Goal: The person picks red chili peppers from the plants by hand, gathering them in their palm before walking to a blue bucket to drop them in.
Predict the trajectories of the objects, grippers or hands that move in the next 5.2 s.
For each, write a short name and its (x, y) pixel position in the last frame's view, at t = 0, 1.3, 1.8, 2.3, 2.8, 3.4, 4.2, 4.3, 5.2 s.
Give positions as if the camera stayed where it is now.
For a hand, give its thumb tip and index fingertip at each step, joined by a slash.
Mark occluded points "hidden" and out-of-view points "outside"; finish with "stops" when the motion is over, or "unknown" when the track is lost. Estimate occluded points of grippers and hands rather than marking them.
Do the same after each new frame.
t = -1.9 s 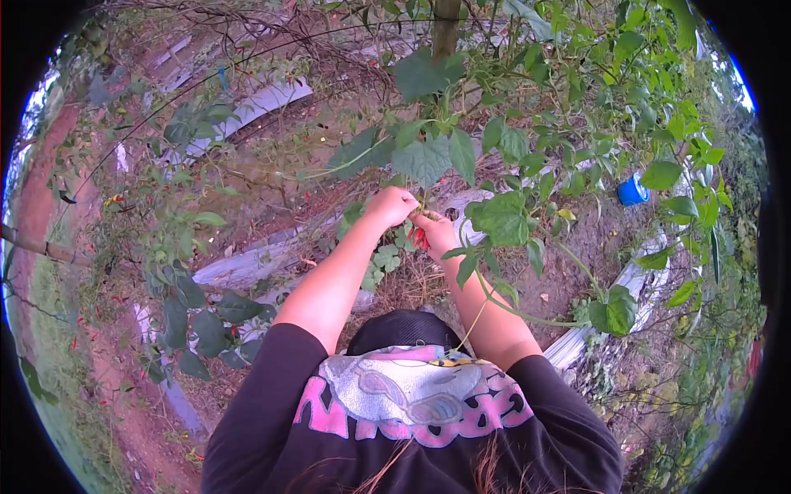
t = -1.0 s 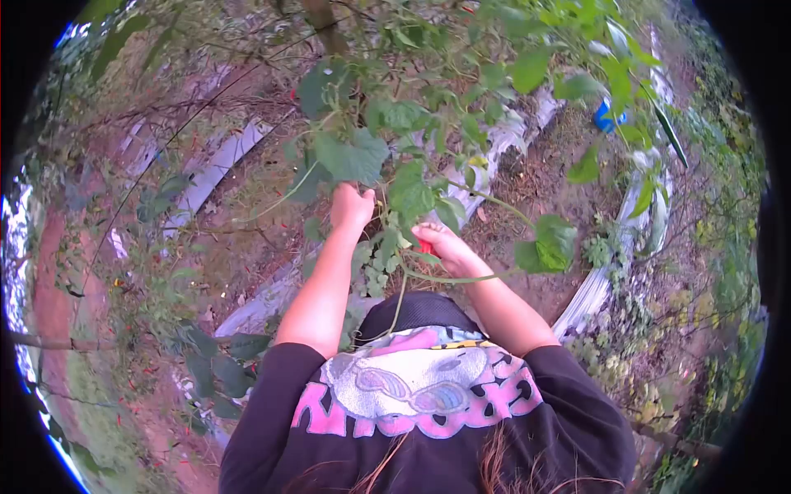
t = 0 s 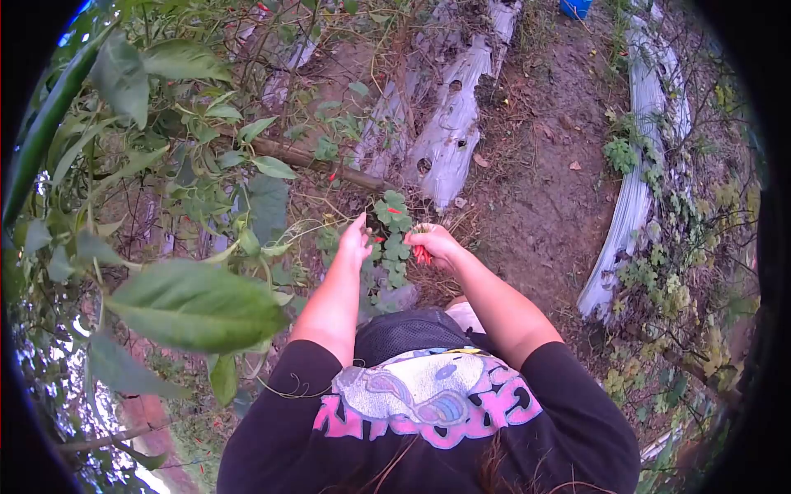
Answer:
handful of red chili peppers: (420, 253) (401, 234) (375, 216) (356, 202) (400, 214) (387, 244) (476, 244) (483, 261) (661, 205)
left hand: (363, 213)/(366, 218) (362, 218)/(368, 222) (353, 234)/(362, 241) (341, 239)/(354, 244) (350, 223)/(361, 225) (354, 233)/(358, 228) (364, 265)/(341, 249) (369, 274)/(351, 254) (513, 216)/(503, 204)
right hand: (407, 239)/(408, 238) (384, 218)/(383, 222) (345, 188)/(348, 181) (340, 203)/(350, 199) (380, 203)/(382, 207) (370, 243)/(377, 243) (469, 222)/(463, 226) (477, 237)/(471, 240) (663, 181)/(658, 179)

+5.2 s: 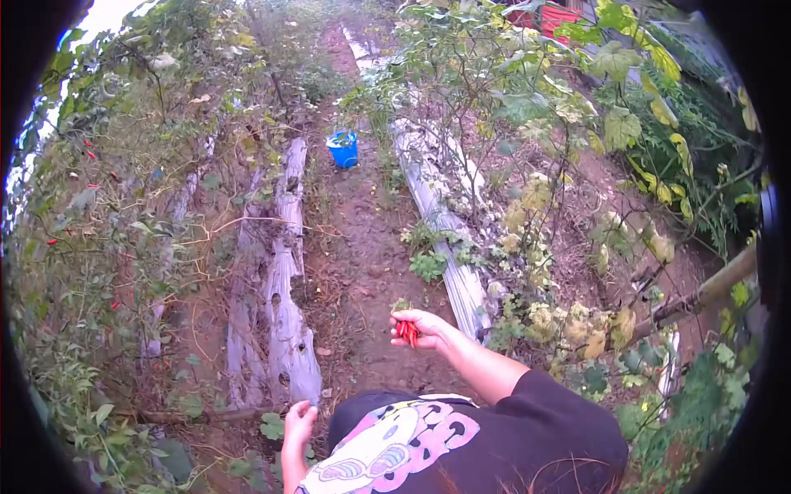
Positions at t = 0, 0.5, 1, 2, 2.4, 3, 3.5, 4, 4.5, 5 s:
handful of red chili peppers: (407, 331) (417, 286) (384, 189) (338, 94) (349, 92) (346, 106) (340, 130) (344, 150) stops
left hand: (314, 410)/(308, 404) (304, 357)/(297, 354) (299, 222)/(293, 224) (270, 191)/(282, 194) (266, 191)/(277, 192) (264, 193)/(275, 199) (283, 161)/(291, 167) (293, 193)/(299, 198) (296, 201)/(302, 206) (295, 201)/(301, 206)
right hand: (396, 314)/(392, 317) (405, 257)/(399, 262) (366, 158)/(359, 162) (326, 75)/(325, 76) (336, 75)/(334, 77) (339, 88)/(338, 91) (340, 106)/(343, 115) (354, 168)/(355, 168) (351, 177)/(352, 177) (349, 176)/(350, 175)

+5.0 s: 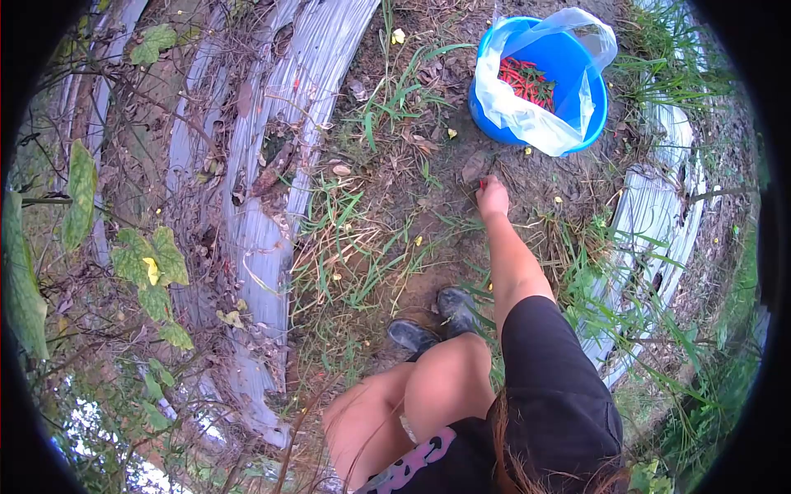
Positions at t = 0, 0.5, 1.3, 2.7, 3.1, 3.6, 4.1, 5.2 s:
left hand: (266, 439)/(280, 441) (263, 492)/(278, 490) outside outside unknown
right hand: (481, 189)/(486, 182) (615, 94)/(628, 90) (449, 459)/(457, 448) unknown

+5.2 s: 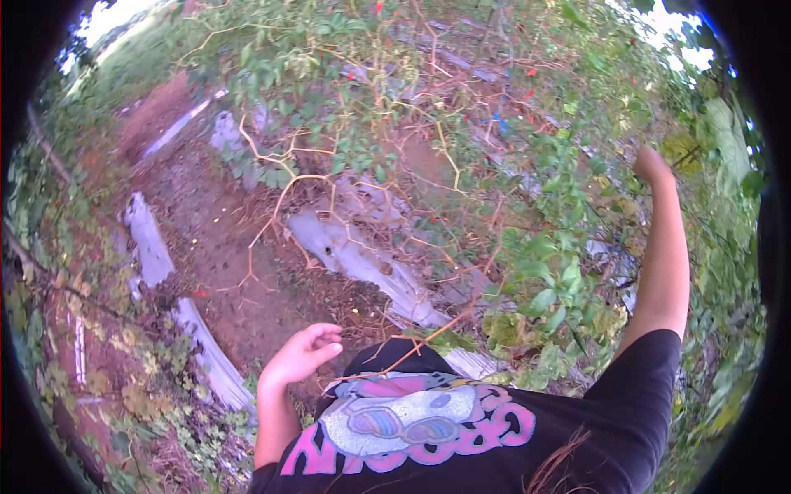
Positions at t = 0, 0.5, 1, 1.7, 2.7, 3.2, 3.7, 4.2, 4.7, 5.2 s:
small red chili pepper: hidden hidden hidden hidden hidden hidden hidden hidden (555, 397) (591, 349)
left hand: (338, 349)/(339, 332) (328, 350)/(329, 333) (317, 349)/(318, 339) (438, 324)/(423, 338) (390, 342)/(404, 328) (398, 339)/(408, 329) (410, 342)/(419, 327) (412, 345)/(427, 329) (421, 350)/(430, 327) (411, 347)/(418, 331)
right hand: (641, 162)/(642, 159) (639, 152)/(633, 147) (690, 231)/(681, 211) outside (519, 368)/(527, 356) (513, 358)/(516, 349) (566, 407)/(564, 407) (562, 408)/(564, 401) (568, 381)/(565, 380) (598, 341)/(597, 344)

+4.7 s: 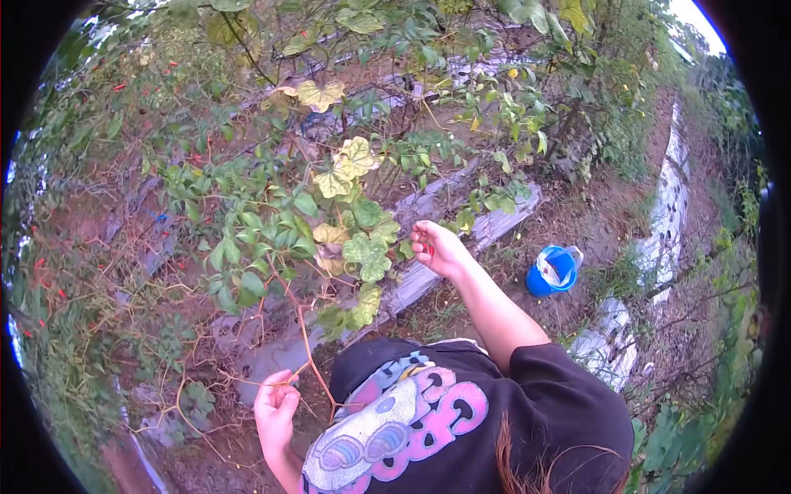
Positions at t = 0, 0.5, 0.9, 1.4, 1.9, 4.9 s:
small red chili pepper: (426, 247) (396, 186) (406, 193) hidden hidden hidden
right hand: (420, 222)/(418, 226) (398, 169)/(401, 171) (410, 177)/(405, 174) (403, 148)/(396, 146) (411, 177)/(409, 173) unknown

